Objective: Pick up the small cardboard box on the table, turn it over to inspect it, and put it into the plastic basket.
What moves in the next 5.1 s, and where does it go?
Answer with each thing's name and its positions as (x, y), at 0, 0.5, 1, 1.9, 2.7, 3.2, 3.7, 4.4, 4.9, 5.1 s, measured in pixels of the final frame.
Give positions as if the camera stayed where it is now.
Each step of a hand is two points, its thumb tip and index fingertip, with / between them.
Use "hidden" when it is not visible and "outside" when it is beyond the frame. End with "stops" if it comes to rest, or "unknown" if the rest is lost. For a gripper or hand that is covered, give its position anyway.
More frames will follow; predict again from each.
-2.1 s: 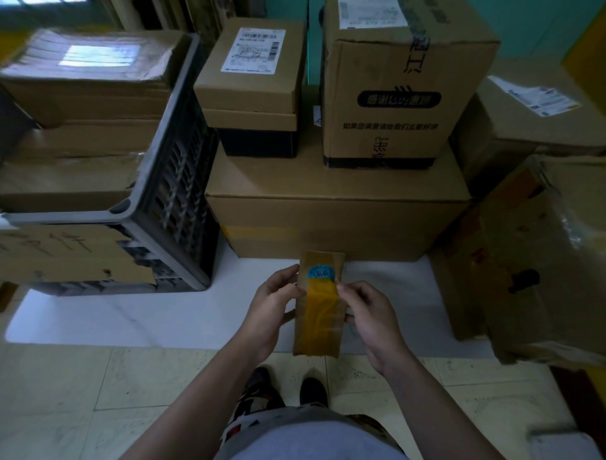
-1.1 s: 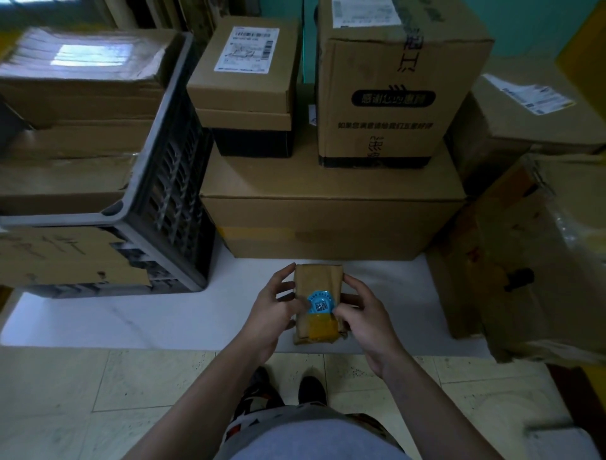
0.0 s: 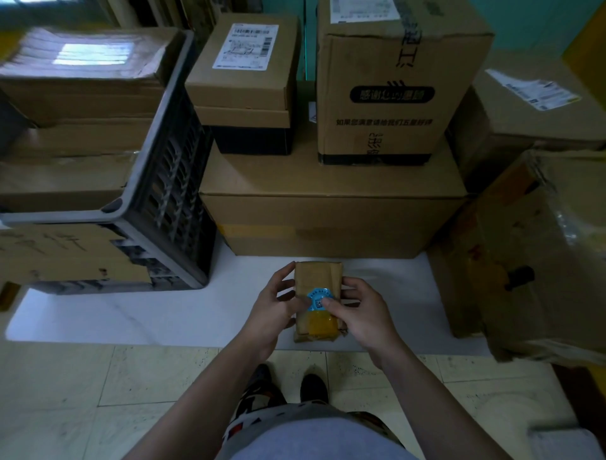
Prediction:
left hand: (310, 297)/(299, 261) (303, 280)/(304, 267) (297, 266)/(300, 276) (304, 287)/(295, 271) (308, 294)/(300, 273) (300, 279)/(301, 271) (324, 297)/(309, 260) (299, 267)/(304, 270) (318, 289)/(307, 264) (321, 289)/(307, 267)
right hand: (322, 296)/(334, 276) (336, 283)/(338, 285) (336, 271)/(333, 282) (331, 297)/(330, 290) (324, 298)/(324, 280) (341, 290)/(333, 285) (346, 282)/(338, 278) (314, 298)/(321, 266) (325, 294)/(325, 271) (329, 293)/(327, 272)

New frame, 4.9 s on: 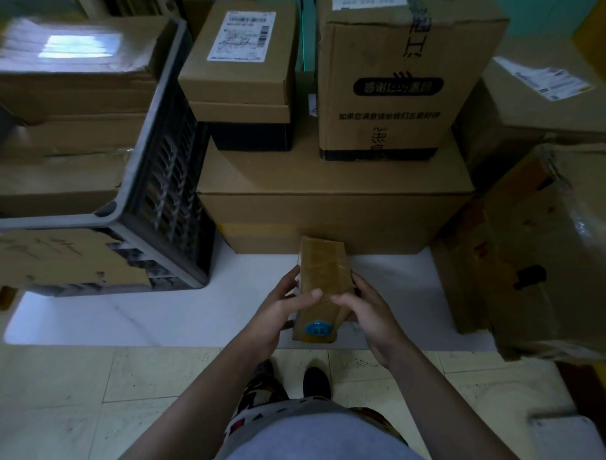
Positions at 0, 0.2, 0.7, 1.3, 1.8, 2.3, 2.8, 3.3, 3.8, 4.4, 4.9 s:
small taped cardboard box with blue sticker: (322, 289) (324, 289) (320, 304) (325, 293) (314, 294) (306, 297) (303, 283) (300, 274) (296, 249) (274, 206) (164, 144)
left hand: (322, 290)/(310, 263) (325, 290)/(310, 266) (292, 262)/(310, 265) (314, 282)/(302, 258) (299, 286)/(288, 254) (321, 286)/(290, 268) (272, 276)/(255, 265) (263, 274)/(254, 258) (263, 260)/(249, 243) (219, 214)/(209, 199) outside/(29, 114)
right hand: (329, 294)/(328, 270) (333, 292)/(331, 272) (332, 293)/(333, 283) (340, 288)/(341, 276) (332, 282)/(329, 278) (312, 297)/(322, 283) (325, 282)/(335, 269) (330, 283)/(337, 268) (330, 264)/(339, 249) (318, 222)/(328, 197) (127, 135)/(163, 117)

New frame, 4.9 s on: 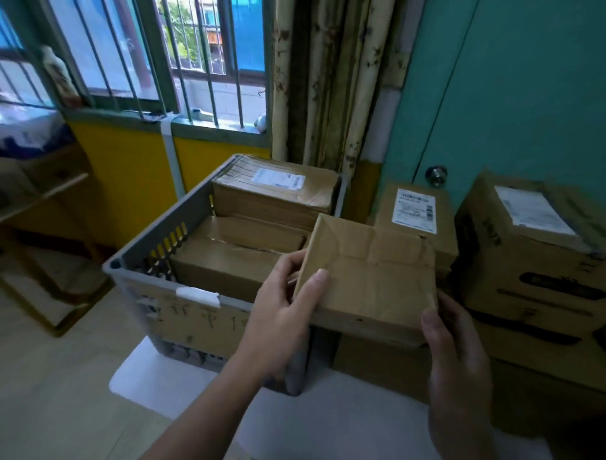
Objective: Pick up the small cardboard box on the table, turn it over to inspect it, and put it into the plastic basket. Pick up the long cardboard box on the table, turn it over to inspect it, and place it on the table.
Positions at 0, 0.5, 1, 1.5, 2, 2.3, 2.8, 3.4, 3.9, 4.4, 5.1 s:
small taped cardboard box with blue sticker: (369, 280) (268, 221) (235, 222) (232, 221) (230, 220) (227, 219) (220, 218) stops
long flat cardboard box with shipping label: (415, 221) (415, 221) (415, 221) (415, 221) (415, 221) (415, 221) (415, 221) (415, 221) (416, 221) (421, 221) (493, 269)
left hand: (329, 277)/(324, 252) (223, 211)/(216, 193) (208, 211)/(192, 210) (210, 218)/(189, 201) (203, 217)/(182, 196) (204, 213)/(186, 196) (245, 209)/(233, 183) (369, 230)/(357, 193) (401, 244)/(380, 204) (408, 255)/(389, 208) (479, 290)/(465, 233)
right hand: (419, 297)/(433, 287) (292, 221)/(290, 212) (230, 221)/(256, 211) (235, 226)/(244, 221) (236, 229)/(236, 224) (233, 226)/(235, 221) (282, 211)/(292, 200) (425, 262)/(435, 241) (430, 263)/(468, 243) (439, 269)/(479, 241) (561, 314)/outside

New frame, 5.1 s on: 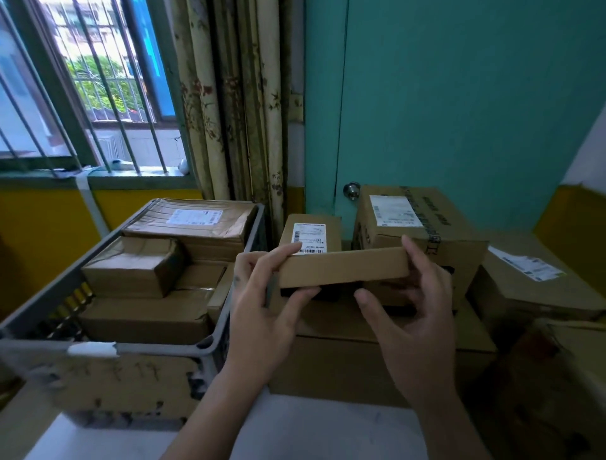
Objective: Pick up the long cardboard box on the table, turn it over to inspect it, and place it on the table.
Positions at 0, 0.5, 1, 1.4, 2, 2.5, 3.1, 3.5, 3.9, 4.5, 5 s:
long flat cardboard box with shipping label: (344, 267) (355, 321) (337, 391) (332, 407) (331, 409) (334, 415) (331, 427) (331, 434) (337, 436) (346, 428) (340, 448)
left hand: (315, 287)/(296, 243) (325, 305)/(313, 259) (315, 389)/(306, 346) (310, 405)/(308, 377) (310, 406)/(309, 380) (316, 425)/(307, 407) (334, 440)/(318, 415) (331, 402)/(338, 391) (339, 398)/(339, 387) (344, 382)/(334, 375) (323, 384)/(327, 394)
right hand: (362, 294)/(407, 233) (386, 309)/(413, 270) (355, 390)/(368, 364) (351, 413)/(360, 390) (353, 411)/(360, 390) (357, 414)/(360, 389) (341, 391)/(346, 366) (332, 389)/(337, 369) (339, 390)/(340, 384) (346, 382)/(340, 378) (342, 387)/(334, 397)

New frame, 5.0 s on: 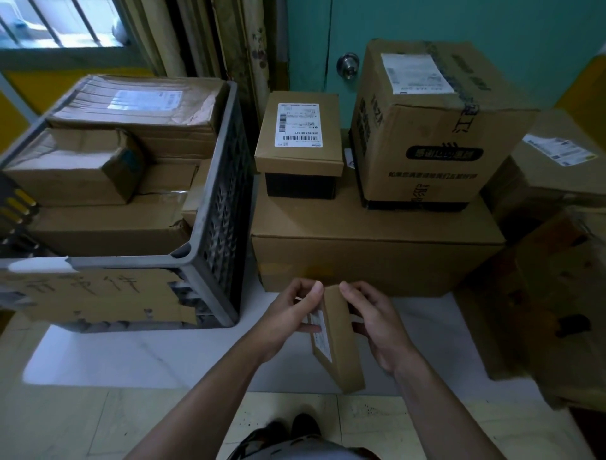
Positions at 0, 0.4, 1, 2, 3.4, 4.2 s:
long flat cardboard box with shipping label: (338, 336) (322, 350) (310, 364) (285, 373) (302, 353) (304, 348)
left hand: (321, 283)/(324, 291) (308, 292)/(320, 297) (305, 311)/(325, 312) (287, 325)/(306, 329) (305, 324)/(305, 311) (298, 308)/(302, 307)
right hand: (342, 286)/(333, 294) (336, 296)/(328, 307) (323, 320)/(313, 317) (305, 331)/(283, 331) (308, 337)/(300, 325) (309, 324)/(304, 310)

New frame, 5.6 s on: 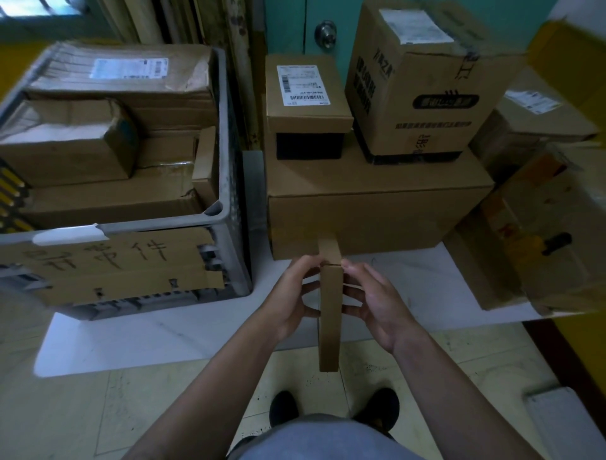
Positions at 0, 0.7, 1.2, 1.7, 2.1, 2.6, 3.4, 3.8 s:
long flat cardboard box with shipping label: (329, 303) (330, 285) (338, 284) (336, 286) (331, 293) (330, 299) (326, 320) (324, 323)
left hand: (326, 255)/(332, 265) (334, 273)/(327, 264) (329, 264)/(329, 264) (332, 258)/(327, 250) (325, 251)/(329, 245) (328, 260)/(326, 254) (335, 277)/(336, 279) (331, 279)/(338, 278)
right hand: (340, 263)/(330, 269) (338, 288)/(338, 268) (340, 270)/(341, 252) (349, 265)/(337, 256) (345, 270)/(335, 268) (345, 270)/(336, 271) (337, 285)/(328, 280) (339, 291)/(334, 282)

